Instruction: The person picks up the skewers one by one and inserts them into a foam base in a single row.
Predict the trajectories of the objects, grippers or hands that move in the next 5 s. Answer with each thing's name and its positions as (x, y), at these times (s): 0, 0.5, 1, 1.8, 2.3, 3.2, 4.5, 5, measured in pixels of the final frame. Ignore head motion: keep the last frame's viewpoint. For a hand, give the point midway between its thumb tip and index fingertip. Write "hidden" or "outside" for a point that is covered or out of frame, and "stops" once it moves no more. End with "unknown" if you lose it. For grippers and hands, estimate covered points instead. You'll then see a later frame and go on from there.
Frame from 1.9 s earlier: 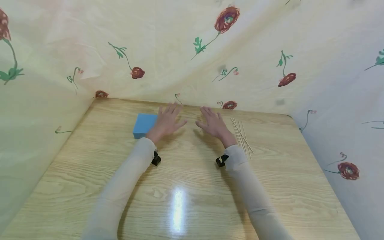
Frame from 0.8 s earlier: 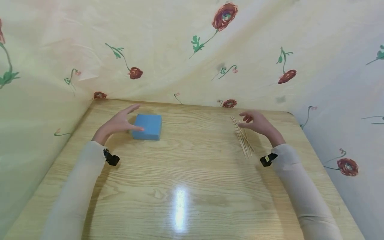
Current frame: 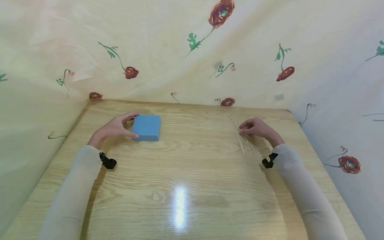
blue foam block: (146, 127) (155, 129) (165, 129) (179, 128) stops
thin wooden skewer: (247, 139) (247, 139) (247, 139) (247, 139) (246, 137) (243, 129) (206, 90) (195, 87)
left hand: (145, 124) (154, 126) (165, 126) (180, 125) stops
right hand: (246, 130) (246, 130) (246, 130) (247, 131) (246, 131) (247, 125) (213, 97) (200, 94)

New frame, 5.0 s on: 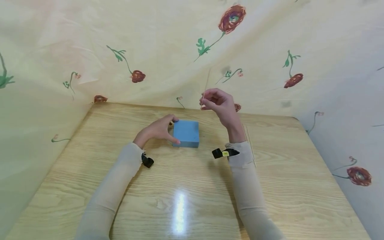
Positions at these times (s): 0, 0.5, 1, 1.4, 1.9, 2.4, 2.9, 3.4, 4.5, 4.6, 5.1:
thin wooden skewer: (205, 91) (197, 95) (193, 96) (192, 98) (192, 99) (191, 99) stops
right hand: (208, 99) (201, 101) (196, 102) (196, 103) stops

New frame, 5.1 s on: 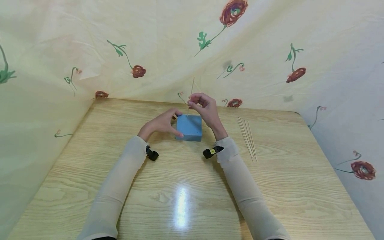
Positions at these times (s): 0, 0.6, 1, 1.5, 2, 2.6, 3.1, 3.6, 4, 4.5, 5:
right hand: (196, 101) (195, 101) (195, 101) (195, 101) (195, 102) (198, 99) (207, 102) (229, 110) (251, 120) (259, 130) (257, 132)

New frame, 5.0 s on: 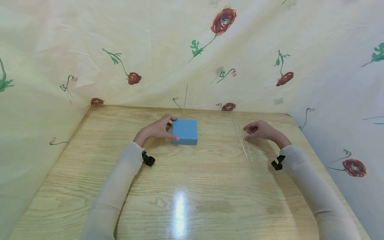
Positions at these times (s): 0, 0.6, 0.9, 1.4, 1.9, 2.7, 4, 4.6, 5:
thin wooden skewer: (247, 141) (247, 141) (247, 141) (250, 139) (253, 137) (254, 134) (246, 123) (238, 113) (230, 107)
right hand: (250, 134) (249, 133) (250, 133) (250, 132) (256, 131) (258, 134) (250, 122) (242, 111) (236, 105)

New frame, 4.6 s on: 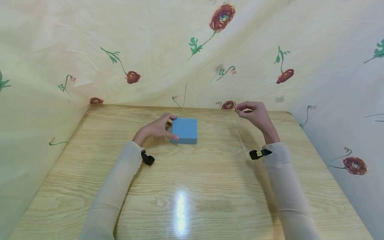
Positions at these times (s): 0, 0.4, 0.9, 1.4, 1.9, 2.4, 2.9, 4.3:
thin wooden skewer: (238, 111) (230, 104) (215, 97) (201, 96) (194, 98) (189, 101) stops
right hand: (242, 109) (235, 103) (220, 99) (206, 97) (198, 99) (194, 101) stops

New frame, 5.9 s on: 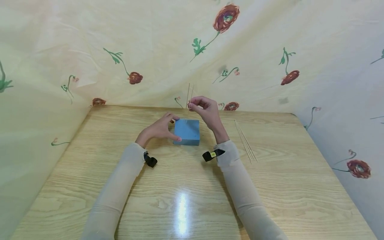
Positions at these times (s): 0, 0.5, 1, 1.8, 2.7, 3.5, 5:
right hand: (195, 103) (195, 103) (196, 103) (194, 103) (195, 103) (198, 105) (244, 127)

